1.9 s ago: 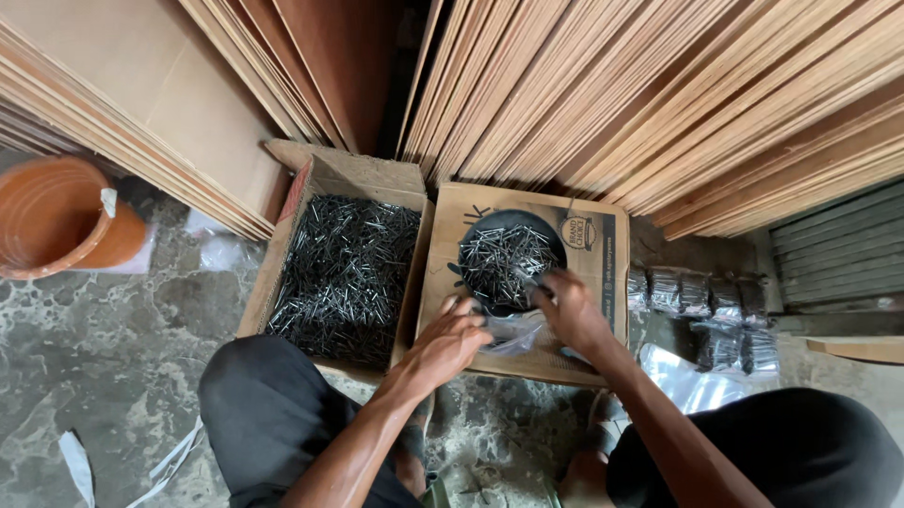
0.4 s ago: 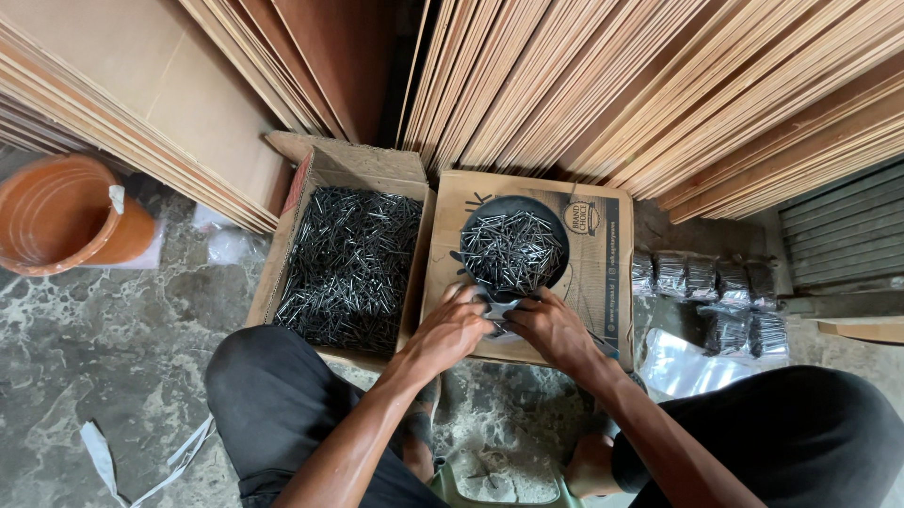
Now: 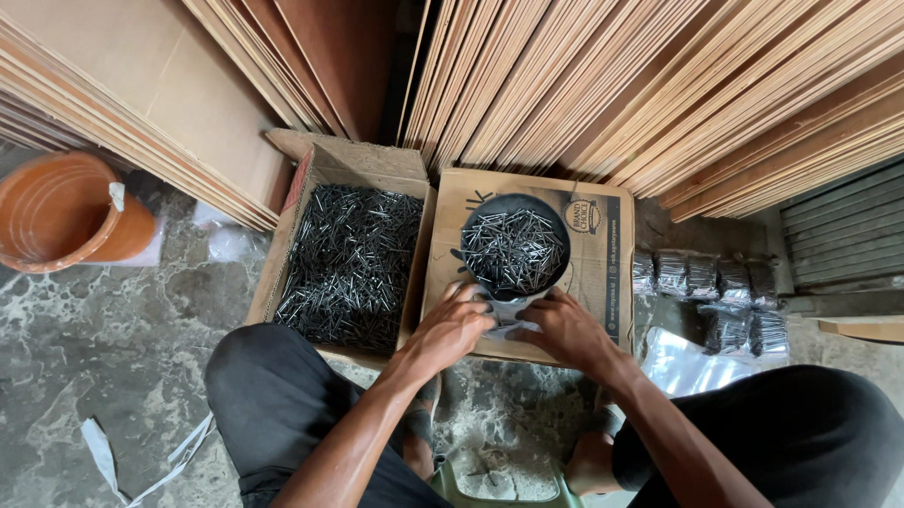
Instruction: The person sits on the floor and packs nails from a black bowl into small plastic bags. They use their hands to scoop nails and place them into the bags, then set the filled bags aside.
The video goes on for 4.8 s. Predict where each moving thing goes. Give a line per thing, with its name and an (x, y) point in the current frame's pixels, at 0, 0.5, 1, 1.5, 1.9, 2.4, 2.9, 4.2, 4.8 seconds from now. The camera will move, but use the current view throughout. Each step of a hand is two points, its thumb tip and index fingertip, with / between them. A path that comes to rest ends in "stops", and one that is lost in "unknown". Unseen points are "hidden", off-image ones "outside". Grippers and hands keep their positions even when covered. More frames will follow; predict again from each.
right hand: (510, 337)/(517, 325) (531, 338)/(539, 335) (534, 334)/(536, 332) (523, 328)/(525, 327) (538, 271)/(534, 254) (527, 262)/(526, 249) (530, 247)/(528, 246) (508, 323)/(504, 323) (518, 326)/(519, 324)

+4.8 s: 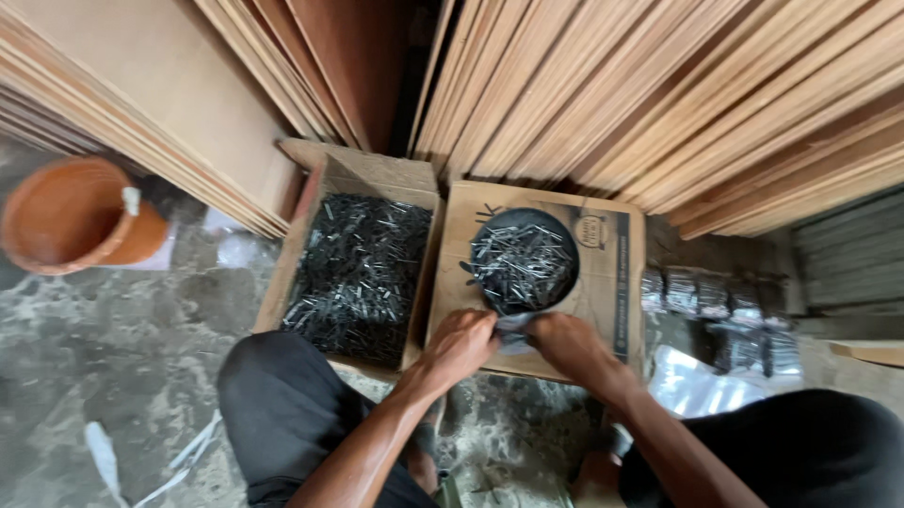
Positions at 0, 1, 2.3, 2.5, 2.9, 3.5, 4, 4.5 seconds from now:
small clear plastic bag of nails: (513, 333) (521, 347) (522, 340) (522, 349) (523, 348) (523, 346) stops
left hand: (498, 337)/(493, 331) (492, 363)/(487, 357) (485, 354)/(493, 359) (497, 353)/(500, 337) (495, 355)/(503, 354) (479, 352)/(499, 352) (484, 352)/(494, 359) (493, 357)/(487, 357)
right hand: (527, 339)/(528, 337) (551, 383)/(538, 370) (546, 374)/(534, 355) (548, 380)/(532, 360) (540, 279)/(538, 266) (532, 272)/(536, 258) (552, 256)/(558, 247) (533, 340)/(529, 336)

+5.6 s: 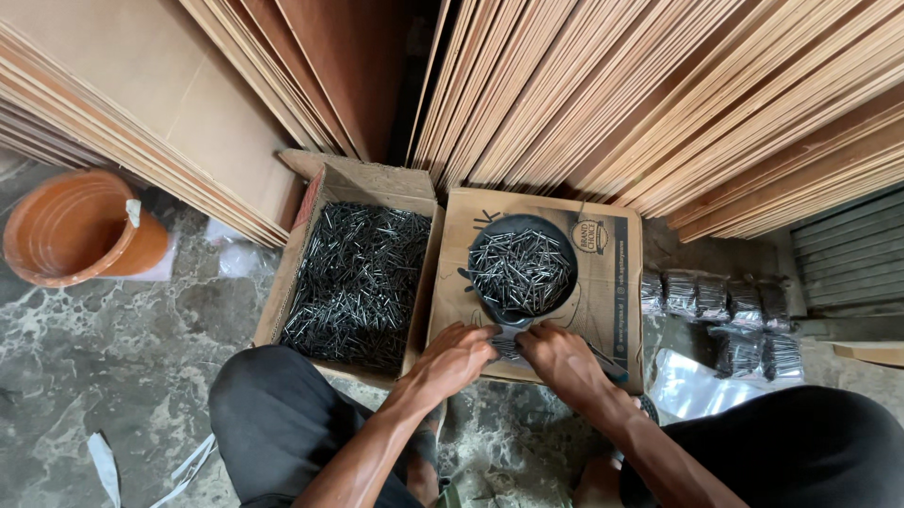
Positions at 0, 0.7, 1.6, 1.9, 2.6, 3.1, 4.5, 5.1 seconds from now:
right hand: (522, 347)/(523, 348) (533, 369)/(533, 359) (541, 277)/(535, 268) (541, 264)/(541, 258) (515, 345)/(517, 342) (506, 341)/(513, 347) (524, 358)/(527, 367) (529, 360)/(529, 368)

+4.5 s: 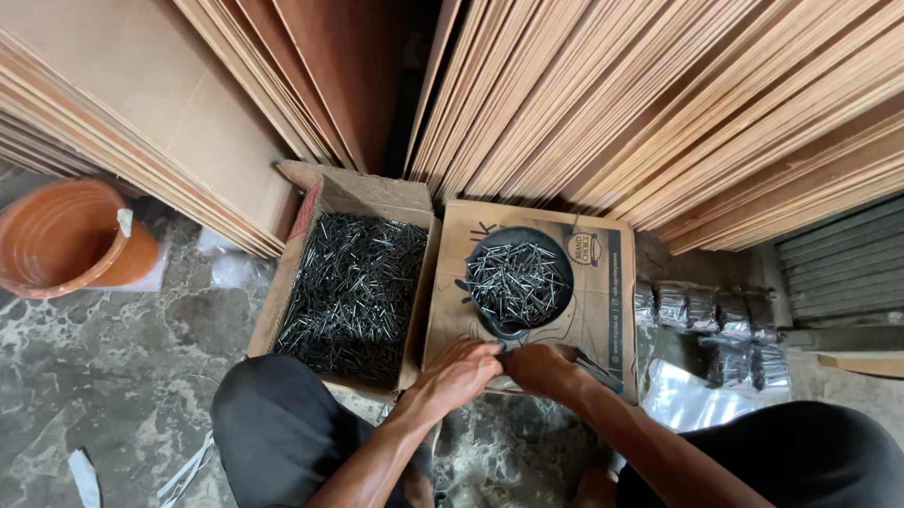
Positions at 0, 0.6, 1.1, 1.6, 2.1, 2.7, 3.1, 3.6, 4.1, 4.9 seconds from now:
left hand: (493, 378)/(491, 380) (496, 373)/(486, 380) (485, 370)/(476, 370) (475, 365)/(490, 356) (490, 368)/(497, 365) (483, 370)/(492, 368) (472, 369)/(491, 365) (478, 364)/(490, 366) (484, 359)/(487, 363) (483, 368)/(482, 372)
right hand: (520, 370)/(523, 379) (525, 372)/(526, 380) (516, 403)/(525, 385) (537, 373)/(532, 367) (532, 311)/(545, 304) (541, 295)/(542, 293) (548, 285)/(546, 286) (537, 287)/(537, 289) (509, 352)/(511, 351) (507, 362)/(505, 360)

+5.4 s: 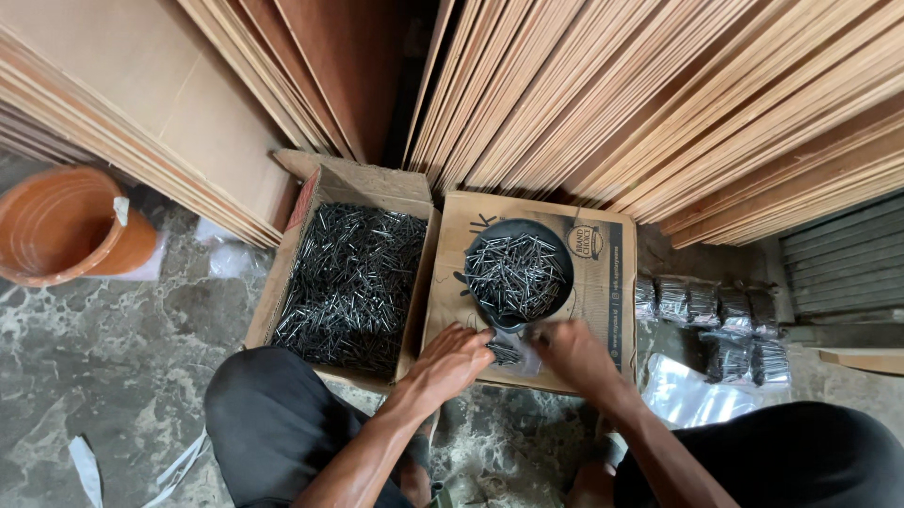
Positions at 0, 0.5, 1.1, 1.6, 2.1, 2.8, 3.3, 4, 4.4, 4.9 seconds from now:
right hand: (522, 350)/(523, 346) (492, 291)/(510, 275) (524, 295)/(533, 286) (534, 291)/(538, 282) (511, 283)/(520, 276) (522, 292)/(527, 289) (538, 298)/(539, 293) (519, 366)/(524, 358) (545, 362)/(524, 351) (548, 363)/(527, 352)

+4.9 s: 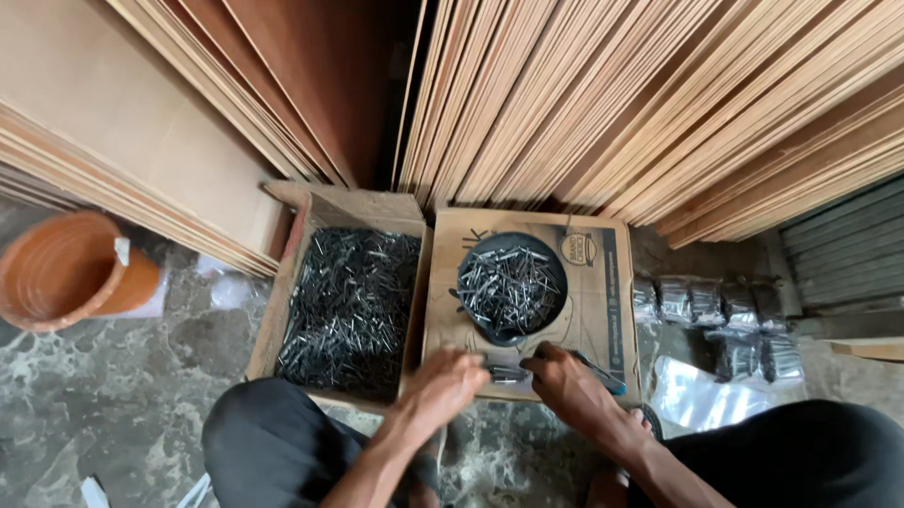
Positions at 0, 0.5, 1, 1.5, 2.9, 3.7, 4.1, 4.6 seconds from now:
left hand: (465, 380)/(472, 386) (476, 375)/(472, 392) (473, 374)/(467, 390) (474, 372)/(466, 395) (474, 383)/(463, 398) (467, 376)/(469, 392) (473, 379)/(464, 399) (483, 387)/(480, 387)
right hand: (543, 374)/(521, 364) (506, 321)/(498, 290) (518, 295)/(516, 294) (531, 301)/(531, 296) (516, 369)/(515, 360) (510, 375)/(507, 367) (511, 370)/(509, 358) (513, 380)/(512, 368)

